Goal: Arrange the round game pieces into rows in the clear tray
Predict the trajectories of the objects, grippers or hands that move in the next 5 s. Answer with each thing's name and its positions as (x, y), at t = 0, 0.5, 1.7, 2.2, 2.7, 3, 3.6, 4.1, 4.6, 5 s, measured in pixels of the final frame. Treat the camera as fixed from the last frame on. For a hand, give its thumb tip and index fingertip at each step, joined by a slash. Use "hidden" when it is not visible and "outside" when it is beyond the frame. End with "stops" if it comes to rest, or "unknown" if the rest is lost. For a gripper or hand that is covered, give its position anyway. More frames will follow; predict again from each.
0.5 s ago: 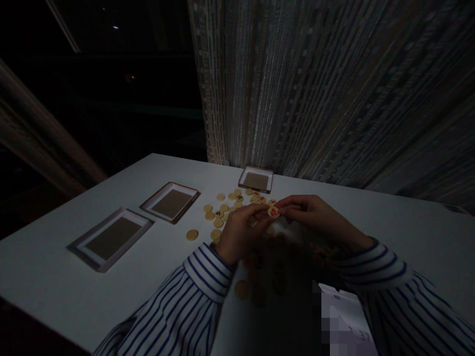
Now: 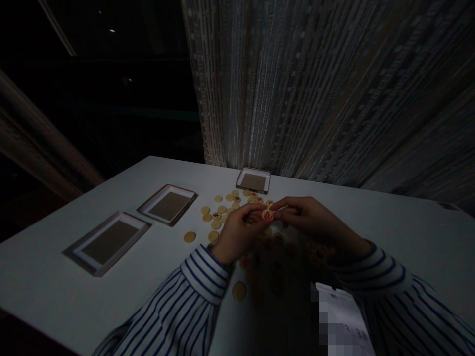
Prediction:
round wooden piece with red character: (267, 216) (262, 213) (269, 221) (272, 222) (303, 175) (313, 189) (318, 207) (319, 208) (323, 213) (325, 217)
left hand: (273, 219)/(269, 210) (269, 218)/(261, 210) (276, 221)/(269, 216) (276, 216)/(270, 215) (311, 170)/(301, 170) (319, 187)/(313, 182) (323, 207)/(314, 190) (323, 207)/(316, 196) (323, 209)/(319, 203) (318, 216)/(318, 209)
right hand: (271, 216)/(267, 215) (279, 214)/(268, 215) (309, 211)/(293, 210) (329, 208)/(311, 205) (351, 199)/(330, 195) (349, 198)/(331, 193) (327, 213)/(311, 204) (324, 214)/(311, 204) (326, 216)/(315, 209) (328, 220)/(317, 215)

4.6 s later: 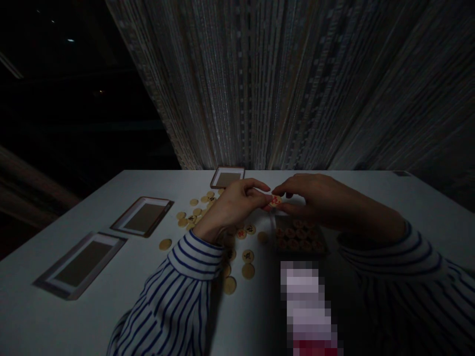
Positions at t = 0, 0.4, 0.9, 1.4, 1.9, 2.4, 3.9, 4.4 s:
round wooden piece with red character: (275, 201) (280, 204) (290, 210) (292, 212) (290, 217) (287, 220) stops
left hand: (274, 197)/(272, 192) (273, 205)/(274, 197) (267, 214)/(268, 219) (273, 234)/(275, 226) (274, 236)/(276, 228) (276, 237)/(274, 230) stops
right hand: (276, 203)/(271, 198) (280, 207)/(276, 203) (294, 212)/(293, 215) (296, 214)/(295, 218) (294, 219)/(292, 220) (290, 222)/(291, 224) (293, 222)/(287, 223) (294, 222)/(283, 223)

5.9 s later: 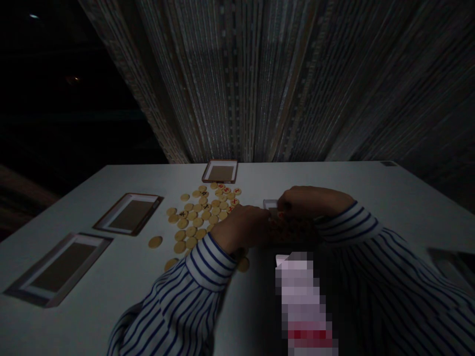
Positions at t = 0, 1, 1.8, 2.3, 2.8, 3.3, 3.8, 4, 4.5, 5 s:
round wooden piece with red character: hidden hidden (234, 229) (234, 229) (234, 227) (234, 228) (233, 227) (232, 221) (234, 215) (235, 211)
left hand: (269, 231)/(270, 222) (272, 231)/(272, 222) (230, 197)/(230, 203) (231, 203)/(233, 204) (238, 238)/(234, 229) (237, 235)/(233, 230) (235, 230)/(234, 225) (234, 224)/(235, 216) (235, 220)/(234, 211) (236, 216)/(235, 207)
right hand: (285, 216)/(282, 216) (286, 215)/(281, 214) (283, 191)/(282, 195) (273, 189)/(271, 192) (260, 202)/(263, 206) (259, 206)/(261, 208) (259, 204)/(262, 207) (261, 204)/(264, 206) (262, 201)/(264, 204) (268, 195)/(269, 197)

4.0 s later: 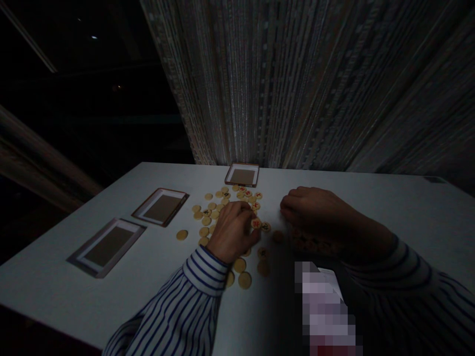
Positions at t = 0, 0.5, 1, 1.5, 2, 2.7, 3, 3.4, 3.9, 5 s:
round wooden piece with red character: (256, 223) (259, 218) (262, 214) (297, 185) (306, 196) (310, 188) stops
left hand: (257, 227)/(257, 218) (258, 223)/(258, 214) (260, 219)/(260, 210) (293, 192)/(293, 183) (301, 204)/(306, 196) (308, 197)/(303, 184) (305, 189)/(296, 180) (307, 188)/(297, 182) (308, 188)/(299, 181) (311, 187)/(306, 184)
right hand: (285, 210)/(287, 212) (287, 207)/(288, 210) (295, 201)/(295, 204) (328, 184)/(320, 187) (311, 192)/(308, 196) (316, 188)/(309, 186) (315, 190)/(299, 182) (313, 189)/(298, 183) (315, 194)/(303, 184) (313, 190)/(302, 184)

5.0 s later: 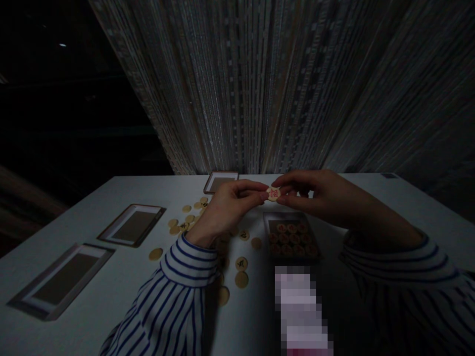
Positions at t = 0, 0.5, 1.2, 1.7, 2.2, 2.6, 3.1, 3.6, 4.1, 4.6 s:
round wooden piece with red character: (273, 194) (274, 195) (275, 205) (276, 215) (273, 223) (272, 225) hidden hidden hidden hidden
left hand: (274, 195)/(272, 191) (276, 196)/(272, 193) (272, 203)/(272, 197) (261, 207)/(262, 198) (260, 209)/(259, 200) (258, 210)/(258, 202) (257, 210)/(257, 201) (257, 211)/(257, 202) (256, 211)/(257, 202) (252, 206)/(253, 197)
right hand: (276, 198)/(269, 192) (277, 200)/(267, 193) (275, 208)/(272, 205) (278, 217)/(276, 218) (275, 225)/(273, 227) (273, 226)/(273, 227) (272, 227)/(274, 228) (277, 225)/(275, 229) (275, 227)/(275, 229) (281, 216)/(280, 219)

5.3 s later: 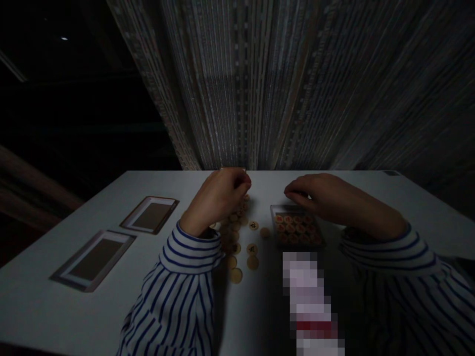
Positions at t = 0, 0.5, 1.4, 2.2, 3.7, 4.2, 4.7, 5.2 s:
round wooden piece with red character: hidden hidden (225, 251) (224, 252) (219, 240) (226, 239) (243, 230) (281, 202)
left hand: (248, 184)/(250, 188) (242, 181)/(243, 185) (221, 249)/(224, 241) (221, 258)/(229, 248) (220, 246)/(222, 231) (227, 246)/(227, 231) (240, 237)/(243, 221) (279, 208)/(285, 190)
right hand: (290, 194)/(285, 198) (269, 198)/(266, 199) (258, 214)/(261, 220) (254, 224)/(257, 230) (257, 223)/(259, 229) (265, 218)/(267, 223) (298, 204)/(293, 207) (310, 194)/(301, 198)

